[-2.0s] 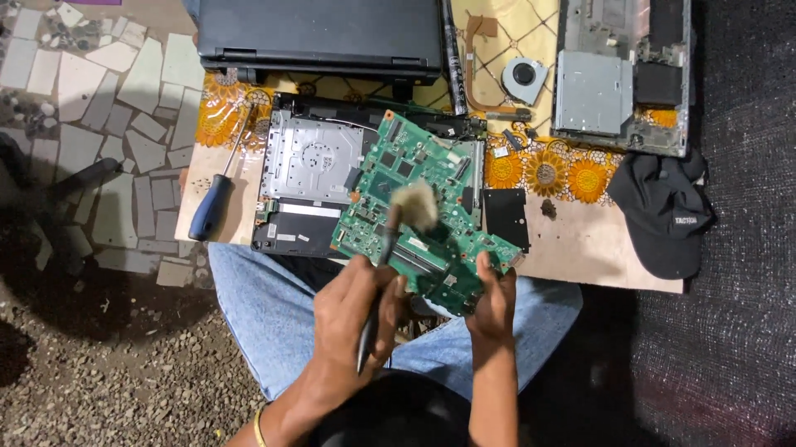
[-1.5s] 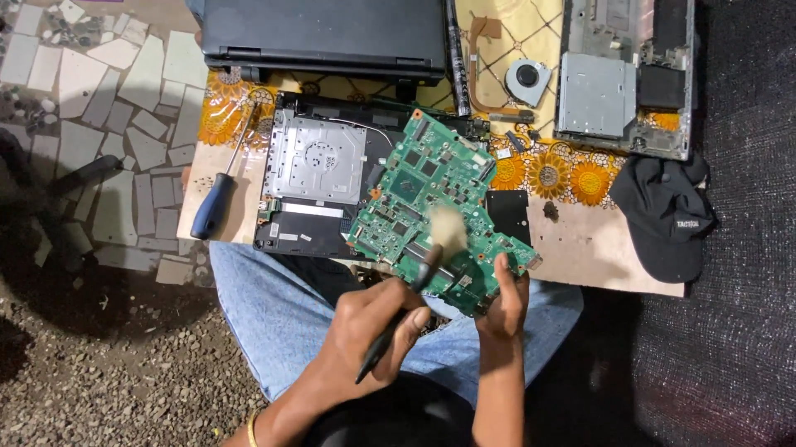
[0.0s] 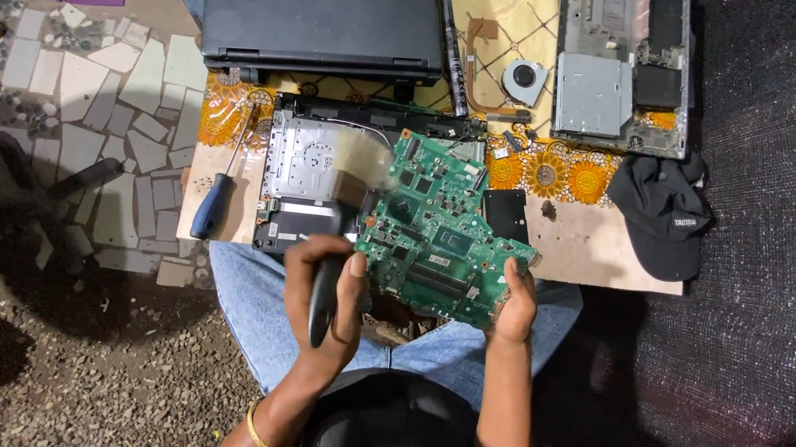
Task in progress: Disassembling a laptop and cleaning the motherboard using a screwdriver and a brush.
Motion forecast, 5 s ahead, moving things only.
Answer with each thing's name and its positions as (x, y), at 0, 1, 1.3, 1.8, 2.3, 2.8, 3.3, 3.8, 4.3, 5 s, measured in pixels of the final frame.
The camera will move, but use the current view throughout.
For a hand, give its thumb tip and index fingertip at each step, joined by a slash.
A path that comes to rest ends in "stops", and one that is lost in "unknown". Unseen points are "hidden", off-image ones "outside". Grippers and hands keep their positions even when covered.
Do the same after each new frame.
green laptop motherboard: (438, 231) (430, 234) (426, 233) (405, 234) (400, 232) (401, 226) (443, 205) (485, 191) (486, 197) (484, 200)
black-handled paintbrush: (341, 230) (398, 263) (398, 249) (452, 296) (447, 298) (442, 281) (414, 338) (393, 276) (358, 265) (401, 344)
left hand: (353, 258)/(349, 250) (388, 285)/(402, 283) (393, 285)/(403, 277) (442, 324)/(446, 326) (442, 324)/(442, 331) (439, 308)/(439, 314) (421, 351)/(416, 360) (393, 296)/(399, 301) (372, 301)/(367, 281) (420, 351)/(426, 383)
right hand: (510, 253)/(506, 252) (486, 277)/(487, 261) (504, 266)/(487, 272) (547, 266)/(485, 256) (538, 262)/(474, 248) (534, 255)/(471, 239) (530, 242)/(498, 225) (532, 251)/(525, 231) stops

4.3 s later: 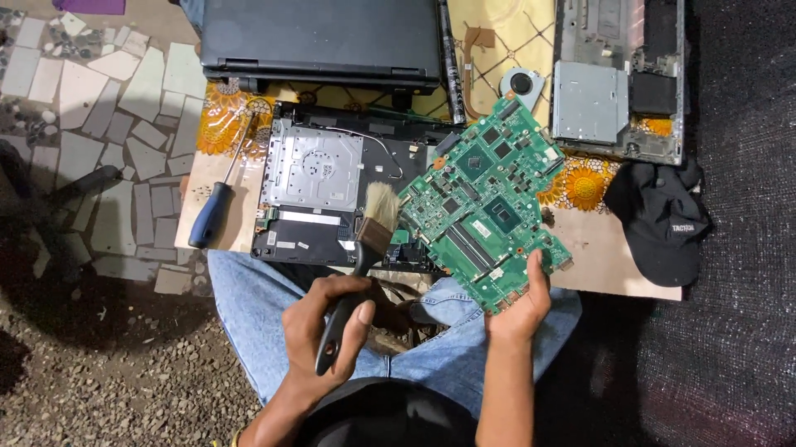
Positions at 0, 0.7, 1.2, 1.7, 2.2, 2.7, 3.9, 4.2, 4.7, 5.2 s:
green laptop motherboard: (485, 205) (484, 208) (506, 205) (495, 212) (493, 215) (578, 179) (389, 247) (408, 251) (420, 253) (427, 249)
black-handled paintbrush: (358, 271) (400, 350) (461, 378) (531, 412) (342, 331) (344, 342) (342, 295) (376, 316) (374, 321) (366, 294)
left hand: (371, 307)/(367, 287) (418, 357)/(425, 389) (616, 304)/(618, 302) (538, 369)/(559, 381) (372, 325)/(348, 344) (373, 345)/(372, 360) (390, 289)/(386, 285) (412, 316)/(409, 304) (395, 319)/(388, 309) (405, 295)/(400, 285)
right hand: (537, 258)/(525, 234) (533, 261)/(524, 236) (561, 257)/(552, 236) (536, 300)/(513, 267) (542, 266)/(532, 241) (614, 285)/(620, 210) (530, 282)/(532, 252) (421, 315)/(425, 303) (407, 311)/(415, 307) (435, 311)/(437, 314)

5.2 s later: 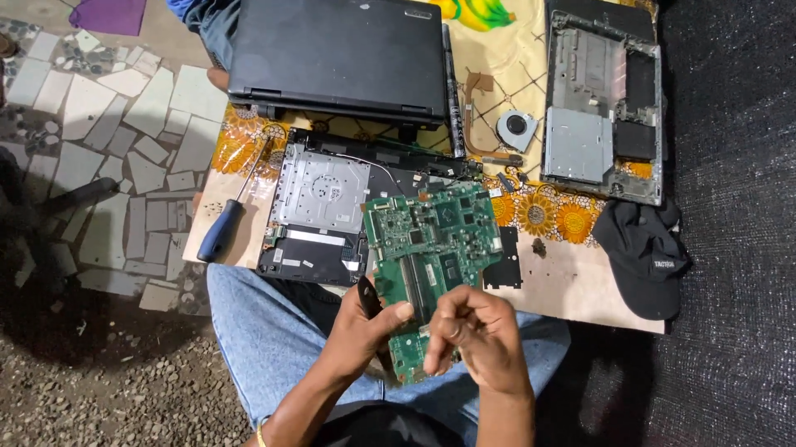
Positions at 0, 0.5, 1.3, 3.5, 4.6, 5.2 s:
green laptop motherboard: (430, 267) (428, 266) (417, 269) (413, 289) (472, 286) (467, 303)
black-handled paintbrush: (372, 308) (373, 308) (377, 312) hidden (313, 318) (371, 338)
left hand: (409, 310)/(404, 301) (412, 311)/(411, 291) (422, 314)/(416, 302) (389, 306)/(370, 320) (261, 312)/(323, 303) (390, 340)/(385, 341)
right hand: (443, 322)/(442, 326) (473, 292)/(456, 298) (427, 310)/(428, 315) (694, 388)/(684, 386) (482, 302)/(466, 298) (486, 312)/(484, 297)

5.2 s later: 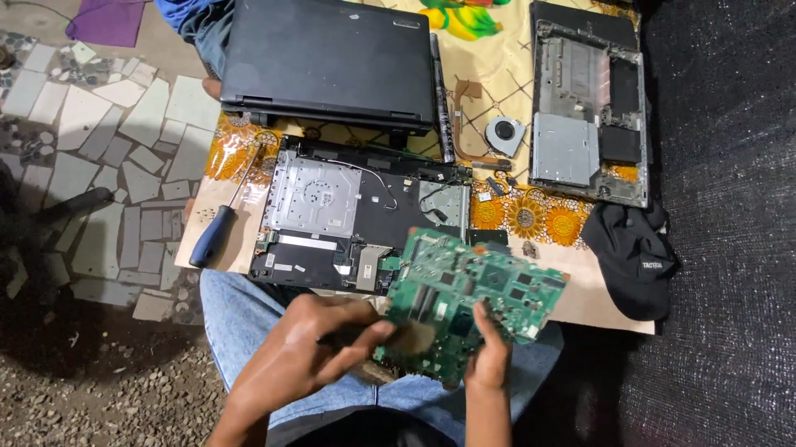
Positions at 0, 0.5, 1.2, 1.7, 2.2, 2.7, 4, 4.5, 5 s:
green laptop motherboard: (464, 304) (453, 299) (443, 298) (431, 296) (428, 301) (423, 307) (407, 328) stops
black-handled paintbrush: (367, 334) (375, 346) (360, 284) (416, 310) (401, 287) (400, 279) (411, 305) (414, 300) (416, 335)
left hand: (385, 336)/(380, 338) (389, 344)/(379, 360) (378, 298)/(369, 302) (419, 338)/(418, 329) (409, 322)/(409, 307) (404, 312)/(410, 290) (419, 320)/(408, 324) (422, 318)/(416, 319) (424, 374)/(420, 353)
right hand: (482, 313)/(480, 299) (498, 297)/(489, 288) (486, 290)/(475, 282) (472, 281)/(457, 269) (488, 285)/(476, 270) (492, 283)/(467, 272) (466, 298)/(428, 293) (503, 298)/(448, 284) (492, 302)/(438, 308)

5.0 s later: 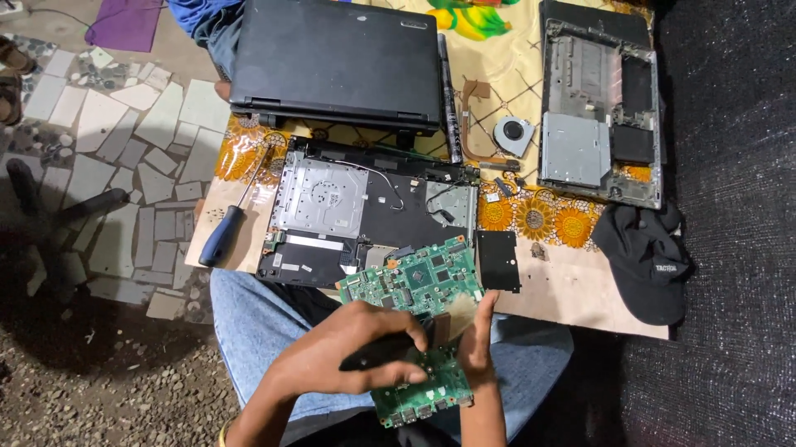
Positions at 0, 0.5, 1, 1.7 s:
left hand: (420, 378)/(418, 356) (432, 355)/(420, 355) (420, 344)/(413, 351) (411, 353)/(409, 352)
right hand: (495, 304)/(440, 311) (489, 295)/(444, 297) (500, 298)/(442, 296) (503, 299)/(455, 276)

